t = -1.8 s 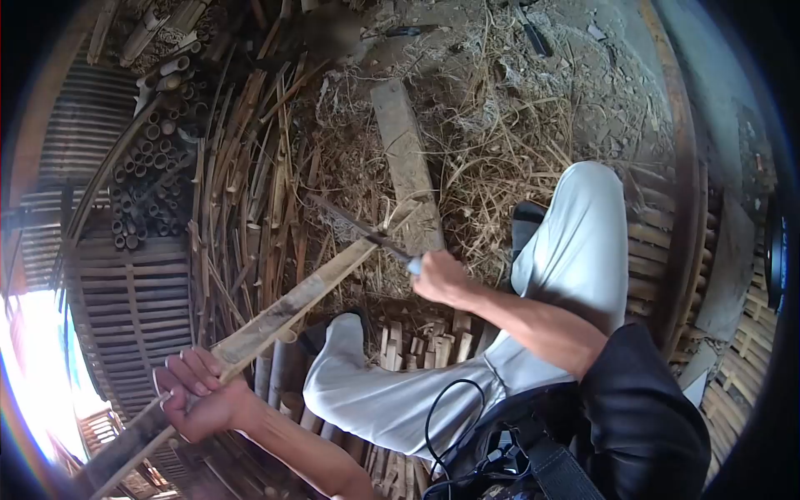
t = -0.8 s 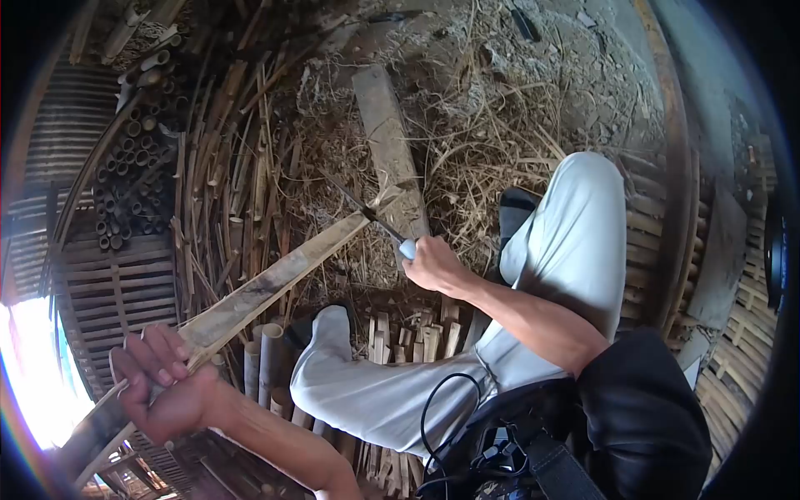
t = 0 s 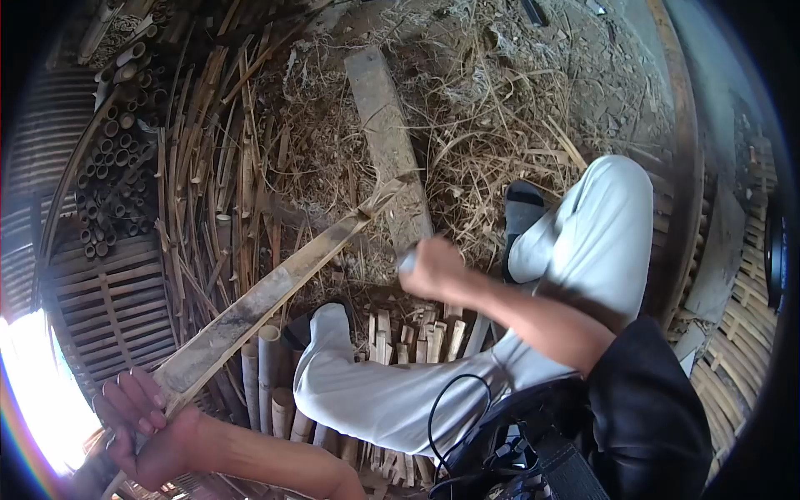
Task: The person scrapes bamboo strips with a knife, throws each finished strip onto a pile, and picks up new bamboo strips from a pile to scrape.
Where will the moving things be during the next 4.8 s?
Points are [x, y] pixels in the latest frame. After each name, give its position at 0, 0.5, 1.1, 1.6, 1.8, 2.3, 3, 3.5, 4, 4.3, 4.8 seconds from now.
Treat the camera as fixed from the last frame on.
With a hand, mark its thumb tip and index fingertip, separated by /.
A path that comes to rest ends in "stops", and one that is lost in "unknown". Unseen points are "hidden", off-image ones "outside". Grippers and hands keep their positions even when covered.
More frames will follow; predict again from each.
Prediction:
long knife with pale handle: [398, 257] [364, 254] [421, 221] [430, 221] [389, 228] [404, 234] [442, 243] [455, 231] [452, 229] [419, 263] [441, 235]
split bamboo strip with dark patches: [225, 334] [214, 340] [214, 345] [218, 333] [217, 332] [214, 331] [196, 318] [205, 309] [216, 370] [229, 377] [234, 370]
left hand: [112, 419]/[126, 428] [113, 416]/[124, 422] [108, 419]/[123, 428] [105, 413]/[117, 419] [103, 418]/[117, 423] [100, 408]/[114, 415] [79, 369]/[94, 384] [72, 366]/[87, 382] [128, 441]/[134, 439] [160, 460]/[158, 451] [174, 477]/[163, 466]
right hand: [408, 271]/[421, 277] [407, 274]/[415, 288] [447, 240]/[451, 245] [440, 248]/[436, 250] [419, 263]/[422, 264] [428, 267]/[433, 263] [458, 264]/[465, 268] [474, 257]/[482, 258] [458, 261]/[464, 266] [429, 281]/[431, 280] [443, 258]/[445, 261]

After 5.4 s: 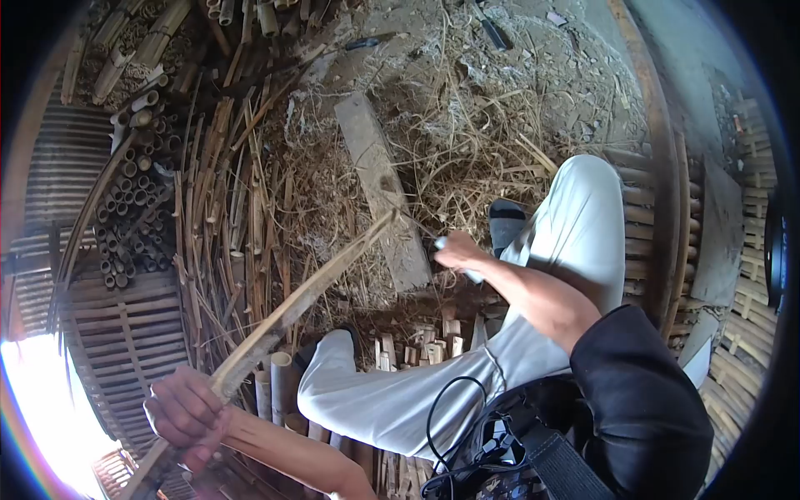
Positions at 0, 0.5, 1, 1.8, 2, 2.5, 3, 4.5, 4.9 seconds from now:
long knife with pale handle: [436, 241] [315, 274] [403, 231] [382, 225] [376, 232] [386, 233] [403, 240] [380, 209] [363, 203]
split bamboo strip with dark patches: [256, 346] [263, 332] [228, 337] [199, 407] [207, 416] [240, 474] outside hidden hidden
left hand: [209, 454]/[197, 441] [207, 439]/[195, 427] [172, 410]/[168, 410] [207, 396]/[199, 385] [210, 404]/[206, 394] outside outside [304, 433]/[310, 439] [246, 338]/[257, 338]
right hand: [441, 257]/[446, 257] [362, 302]/[374, 304] [416, 264]/[425, 272] [402, 265]/[411, 270] [398, 269]/[409, 275] [403, 261]/[411, 260] [418, 264]/[425, 262] [408, 240]/[411, 233] [391, 234]/[394, 227]

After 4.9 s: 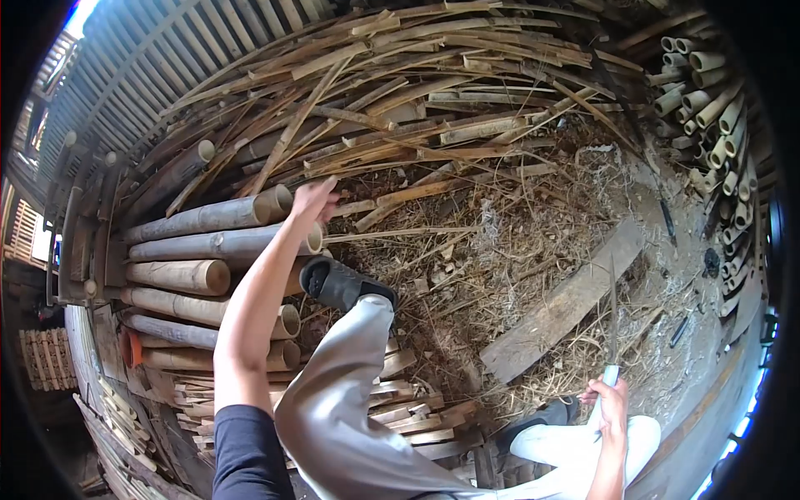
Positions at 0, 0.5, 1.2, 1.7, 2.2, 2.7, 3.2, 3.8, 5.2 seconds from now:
long knife with pale handle: [614, 340] [618, 328] [629, 329] [657, 350] [670, 384] [672, 399] [666, 393] [663, 396] [649, 407]
bamboo strip with jagged node: [350, 117] [354, 116] [367, 114] [387, 158] [241, 154] [64, 123] hidden hidden hidden
left hand: [335, 178]/[333, 188] [366, 114]/[381, 126] [384, 117]/[388, 121] [408, 168]/[411, 178] [208, 156]/[251, 189] unknown
right hand: [594, 381]/[599, 380] [605, 369]/[610, 368] [615, 376]/[620, 373] [633, 400]/[639, 395] [640, 418]/[642, 415] [643, 428]/[641, 430] [637, 420]/[635, 423] [635, 419]/[633, 423] [624, 427]/[620, 432]

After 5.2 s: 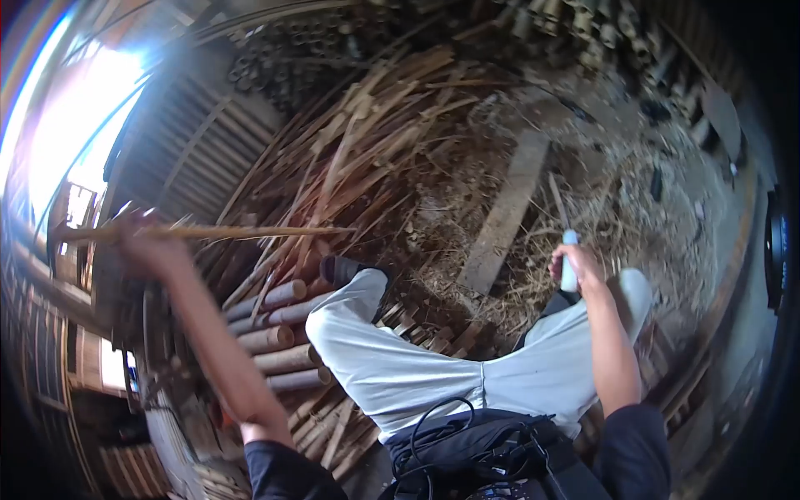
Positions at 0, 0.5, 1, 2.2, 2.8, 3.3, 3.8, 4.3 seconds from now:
long knife with pale handle: [564, 221] [579, 219] [576, 217] [486, 211] [552, 90] [506, 217] [514, 223] [542, 221]
bamboo strip with jagged node: [212, 231] [340, 133] [380, 118] [411, 85] [415, 85] [417, 91] [421, 100] [424, 97]
left hand: [135, 212]/[135, 214] [117, 92]/[121, 104] outside/[172, 9] outside outside outside outside outside
right hand: [556, 250]/[557, 256] [566, 248]/[566, 253] [565, 249]/[564, 255] [495, 262]/[496, 272] [517, 113]/[522, 128] [505, 259]/[505, 271] [504, 263]/[503, 275] [527, 253]/[524, 264]

